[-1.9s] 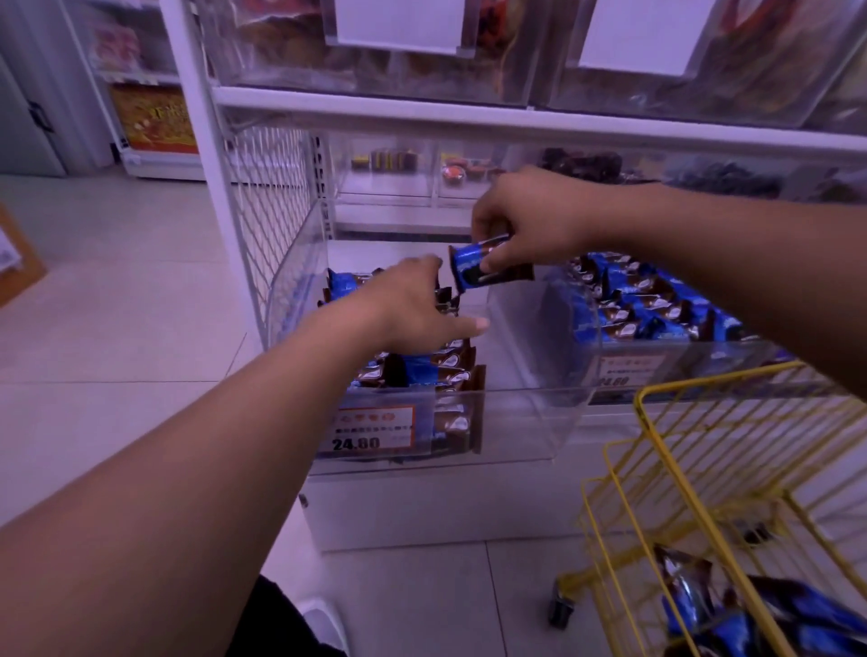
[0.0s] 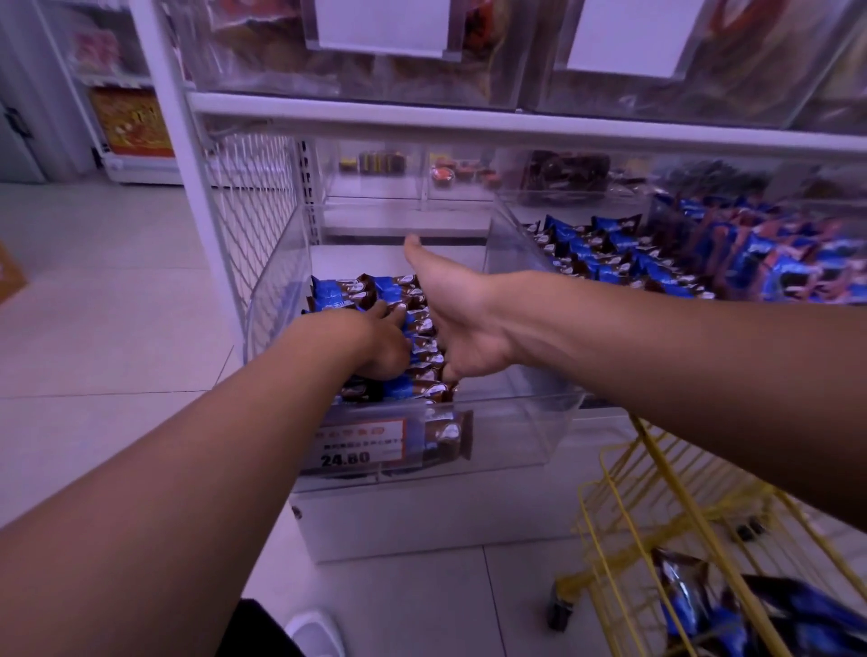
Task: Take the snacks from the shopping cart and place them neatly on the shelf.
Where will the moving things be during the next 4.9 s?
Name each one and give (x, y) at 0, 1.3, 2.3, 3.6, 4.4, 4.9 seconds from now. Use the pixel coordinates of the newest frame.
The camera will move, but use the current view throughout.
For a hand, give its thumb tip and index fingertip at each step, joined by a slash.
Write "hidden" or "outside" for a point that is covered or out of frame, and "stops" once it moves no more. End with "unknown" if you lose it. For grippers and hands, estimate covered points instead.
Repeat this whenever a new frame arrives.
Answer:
bunch of blue and brown snack packets: hidden (769, 632) (806, 471) (835, 377) (830, 374) (680, 341)
left hand: (399, 341)/(399, 308) (712, 617)/(675, 578) (786, 425)/(779, 436) (815, 365)/(805, 364) outside/(809, 368) (648, 425)/(628, 318)
right hand: (401, 245)/(410, 313) outside/(791, 624) (847, 530)/(797, 485) outside outside (689, 404)/(632, 267)

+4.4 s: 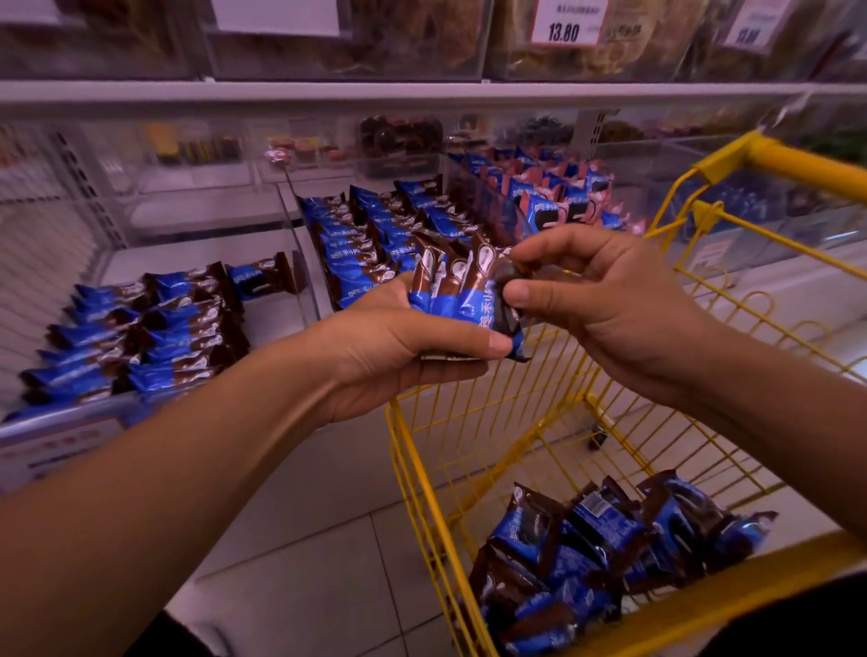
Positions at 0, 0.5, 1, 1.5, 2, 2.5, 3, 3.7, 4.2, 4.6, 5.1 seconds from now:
bunch of blue and brown snack packets: (463, 293) (328, 287) (161, 243) (235, 255) (254, 291) stops
bunch of blue and brown snack packets: hidden hidden hidden hidden hidden hidden hidden hidden (577, 537) (577, 523) (572, 468)
left hand: (499, 359)/(494, 290) (316, 368)/(331, 273) (164, 243)/(177, 221) (214, 301)/(185, 268) (218, 327)/(200, 294) (219, 329)/(191, 292) (223, 296)/(191, 295) (538, 539)/(489, 489) (534, 590)/(504, 559) (523, 561)/(515, 566) (512, 526)/(511, 521)
right hand: (521, 305)/(514, 259) (361, 342)/(298, 225) (190, 273)/(163, 210) (251, 277)/(247, 234) (262, 316)/(236, 254) (292, 298)/(293, 261) (236, 253)/(247, 211) (602, 562)/(576, 502) (619, 552)/(623, 520) (616, 515)/(561, 494) (598, 454)/(556, 433)

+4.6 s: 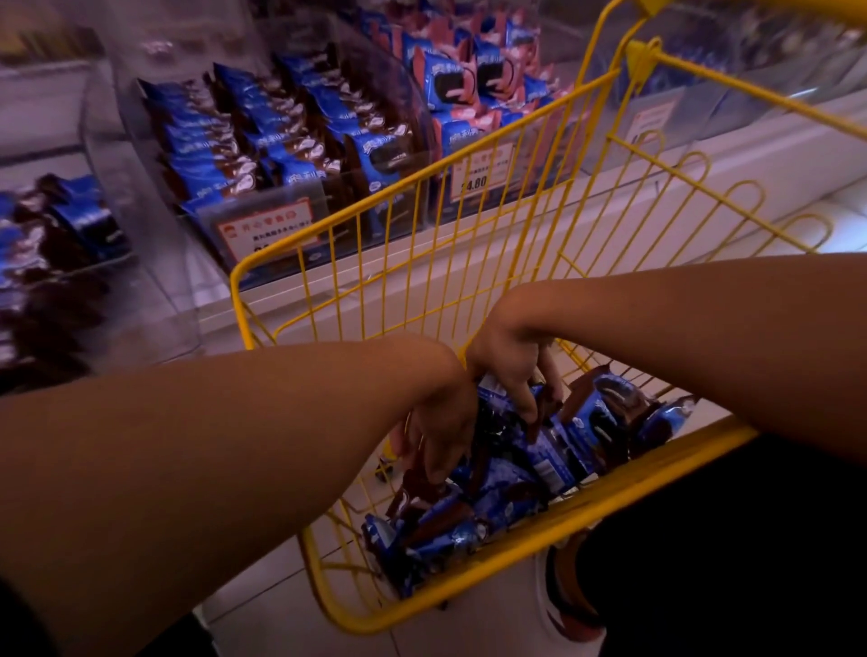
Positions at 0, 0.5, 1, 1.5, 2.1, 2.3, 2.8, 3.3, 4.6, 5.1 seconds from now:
bunch of blue and brown snack packets: (494, 423) (485, 370) (434, 220) (393, 126) (350, 126) (353, 150) (312, 155) (323, 162) (241, 112) outside
left hand: (436, 465)/(433, 470) (421, 433)/(422, 429) (335, 224)/(353, 236) (343, 165)/(343, 173) (295, 157)/(362, 161) (302, 181)/(362, 172) (297, 188)/(361, 140) (276, 172)/(349, 165) outside/(259, 88) outside
right hand: (530, 411)/(484, 398) (511, 352)/(471, 336) (495, 234)/(445, 172) (446, 86)/(421, 55) (385, 130)/(375, 45) (429, 73)/(416, 70) (367, 152)/(331, 78) (407, 187)/(371, 89) (254, 199)/(262, 63) outside

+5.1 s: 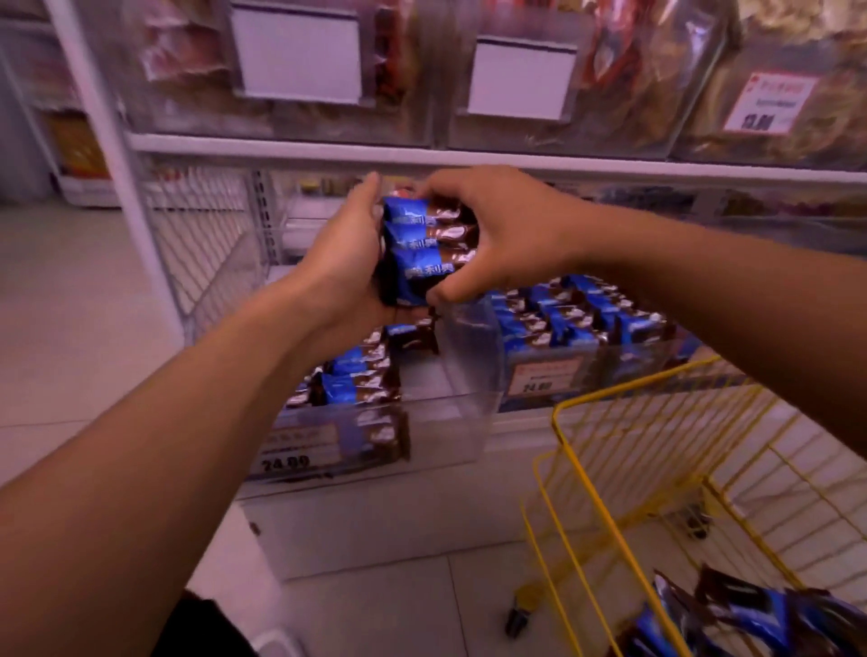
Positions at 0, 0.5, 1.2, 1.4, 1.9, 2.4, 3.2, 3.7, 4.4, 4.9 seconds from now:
bunch of blue and brown snack packets: (427, 249) (403, 338) (413, 342) stops
bunch of blue and brown snack packets: hidden hidden hidden hidden (731, 610) (710, 580) (701, 405) (678, 416) (667, 378) (687, 380)
left hand: (378, 184)/(443, 210) (366, 362)/(355, 326) (396, 331)/(379, 333) (562, 336)/(525, 349) (722, 652)/(657, 582) (668, 564)/(637, 538) (683, 356)/(702, 377) (695, 352)/(685, 395) (657, 333)/(659, 320) (673, 375)/(705, 377)
right hand: (430, 294)/(417, 221) (413, 368)/(411, 326) (422, 315)/(420, 283) (635, 394)/(629, 388) (739, 619)/(761, 601) (774, 613)/(749, 605) (773, 426)/(725, 392) (718, 388)/(699, 402) (744, 438)/(711, 399) (775, 363)/(727, 320)

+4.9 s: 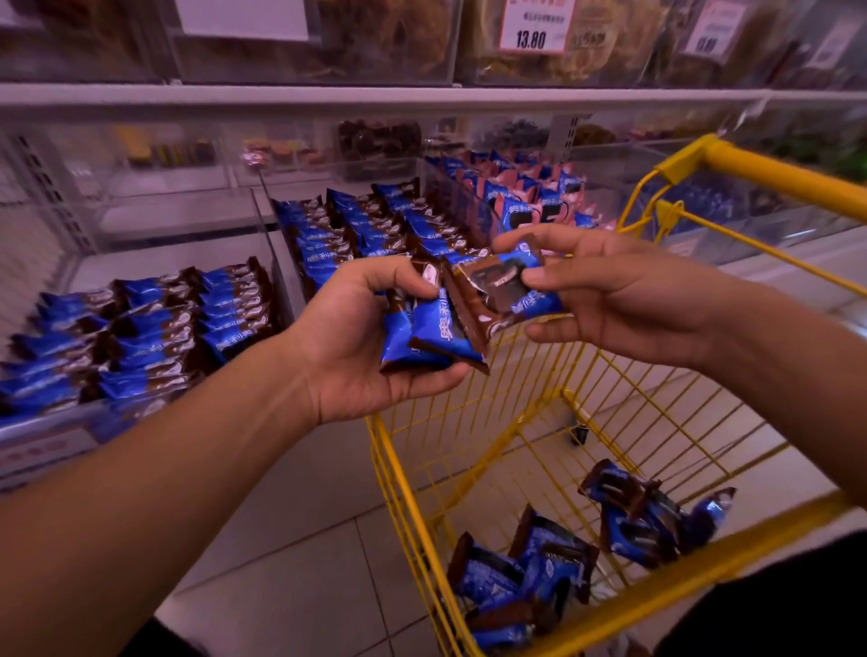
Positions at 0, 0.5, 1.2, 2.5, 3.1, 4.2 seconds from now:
bunch of blue and brown snack packets: (461, 309) (420, 286) (142, 256) (249, 352) (235, 344) (235, 344)
left hand: (433, 306)/(480, 303) (431, 251)/(463, 264) (104, 181)/(189, 228) (209, 355)/(211, 310) (590, 496)/(556, 442) (514, 460)/(483, 450)
right hand: (528, 278)/(493, 243) (477, 275)/(473, 271) (182, 293)/(120, 239) (246, 407)/(239, 324) (652, 512)/(624, 456) (591, 463)/(593, 453)

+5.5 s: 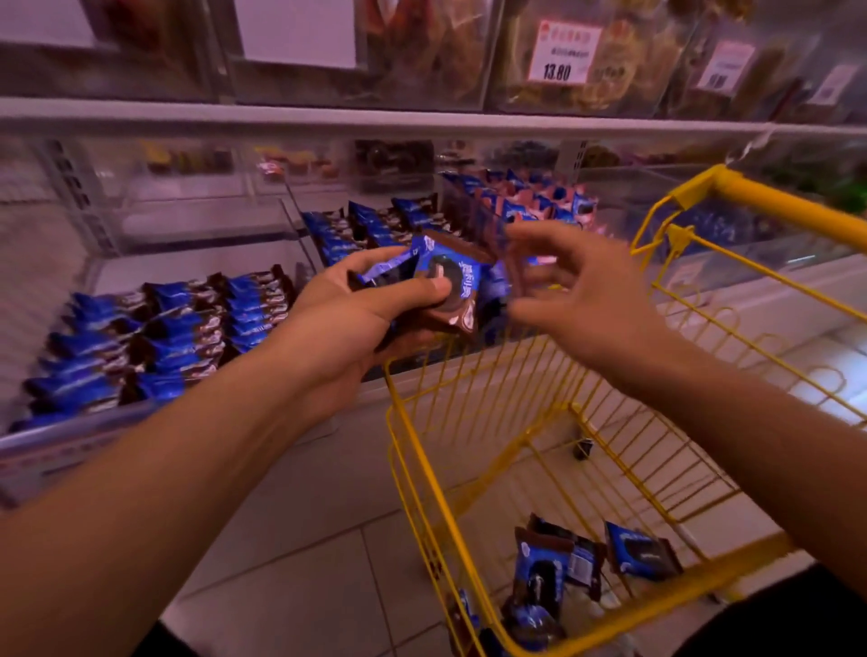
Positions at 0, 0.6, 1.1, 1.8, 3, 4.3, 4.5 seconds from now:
bunch of blue and brown snack packets: (440, 282) (426, 280) (415, 282) (375, 259) (158, 279) (100, 235) (88, 241)
blue and brown snack packet: (501, 282) (504, 268) (469, 289) (474, 246) (252, 374) (273, 410) (273, 410)
left hand: (445, 283)/(422, 250) (443, 296)/(417, 265) (416, 308)/(410, 271) (364, 288)/(358, 256) (171, 257)/(146, 264) (119, 258)/(80, 203) (62, 245)/(26, 202)
right hand: (509, 305)/(498, 235) (515, 311)/(493, 259) (473, 291)/(447, 265) (485, 231)/(456, 226) (275, 374)/(259, 345) (132, 264)/(110, 206) (116, 277)/(100, 244)

